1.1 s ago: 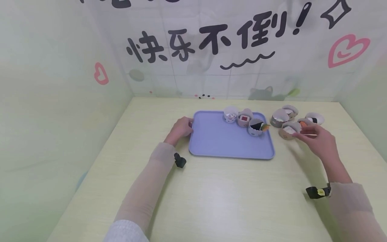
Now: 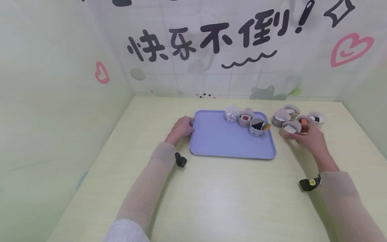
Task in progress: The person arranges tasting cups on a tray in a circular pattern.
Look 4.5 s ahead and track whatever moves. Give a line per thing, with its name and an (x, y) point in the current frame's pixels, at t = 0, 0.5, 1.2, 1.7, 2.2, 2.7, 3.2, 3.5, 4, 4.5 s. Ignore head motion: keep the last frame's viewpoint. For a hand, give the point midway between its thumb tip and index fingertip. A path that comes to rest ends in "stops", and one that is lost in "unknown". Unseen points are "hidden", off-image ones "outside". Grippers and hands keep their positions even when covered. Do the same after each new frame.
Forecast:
paper cup with square white sushi: (290, 130) (289, 130) (290, 132) (286, 133) (277, 134) (272, 135) (265, 137) (260, 138) stops
right hand: (286, 129) (288, 130) (288, 131) (283, 133) (274, 134) (269, 135) (263, 136) (256, 137) stops

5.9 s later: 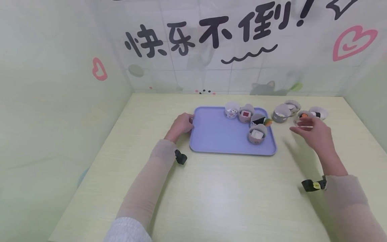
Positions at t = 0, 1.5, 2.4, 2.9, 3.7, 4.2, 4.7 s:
paper cup with orange roe sushi: (303, 118) (304, 120) (303, 121) (306, 123) (297, 128) (282, 133) (263, 138)
right hand: (289, 123) (302, 121) (303, 120) (305, 123) (296, 130) (282, 133) (262, 138)

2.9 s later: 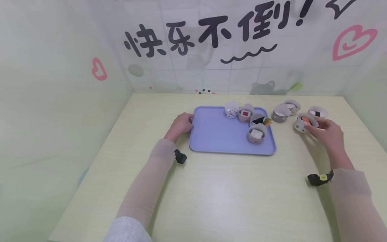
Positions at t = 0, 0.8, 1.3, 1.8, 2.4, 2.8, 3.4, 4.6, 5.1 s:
paper cup with orange roe sushi: (305, 123) (297, 128) (282, 133) (262, 138) (250, 144) stops
right hand: (305, 122) (295, 130) (281, 133) (261, 137) (248, 143) (246, 142) (247, 143) (297, 115) (319, 103)

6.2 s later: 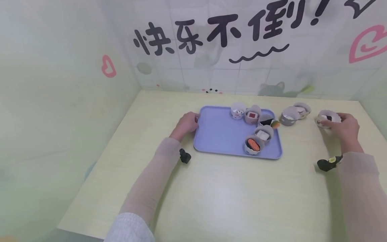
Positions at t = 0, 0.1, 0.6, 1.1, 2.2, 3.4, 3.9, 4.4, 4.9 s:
paper cup with seaweed-banded nigiri: (327, 119) (327, 119) (327, 120) (324, 117) (306, 117) (252, 122) (238, 131) (235, 142) (235, 142)
right hand: (326, 117) (326, 117) (324, 117) (321, 115) (300, 114) (247, 121) (232, 130) (230, 141) (238, 132)

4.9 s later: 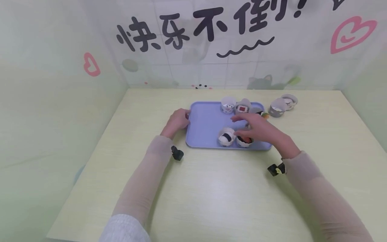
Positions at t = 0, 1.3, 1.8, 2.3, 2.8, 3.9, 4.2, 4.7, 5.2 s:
gray paper cup with pale nigiri: (289, 101) (289, 101) (289, 101) (289, 102) (290, 101) (296, 95) (287, 95) (268, 97) (248, 105)
right hand: (228, 127) (291, 91) (289, 98) (286, 101) (288, 100) (294, 92) (283, 92) (262, 96) (243, 103)

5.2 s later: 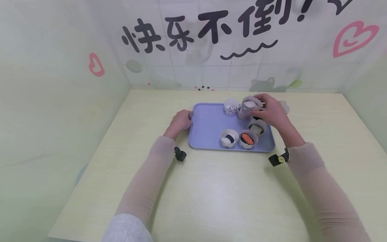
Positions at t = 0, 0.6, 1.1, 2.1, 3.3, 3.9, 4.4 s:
gray paper cup with pale nigiri: (251, 106) (234, 113) (221, 121) (215, 129) stops
right hand: (246, 105) (228, 112) (216, 119) (210, 128) (251, 95) (278, 93) (279, 103)

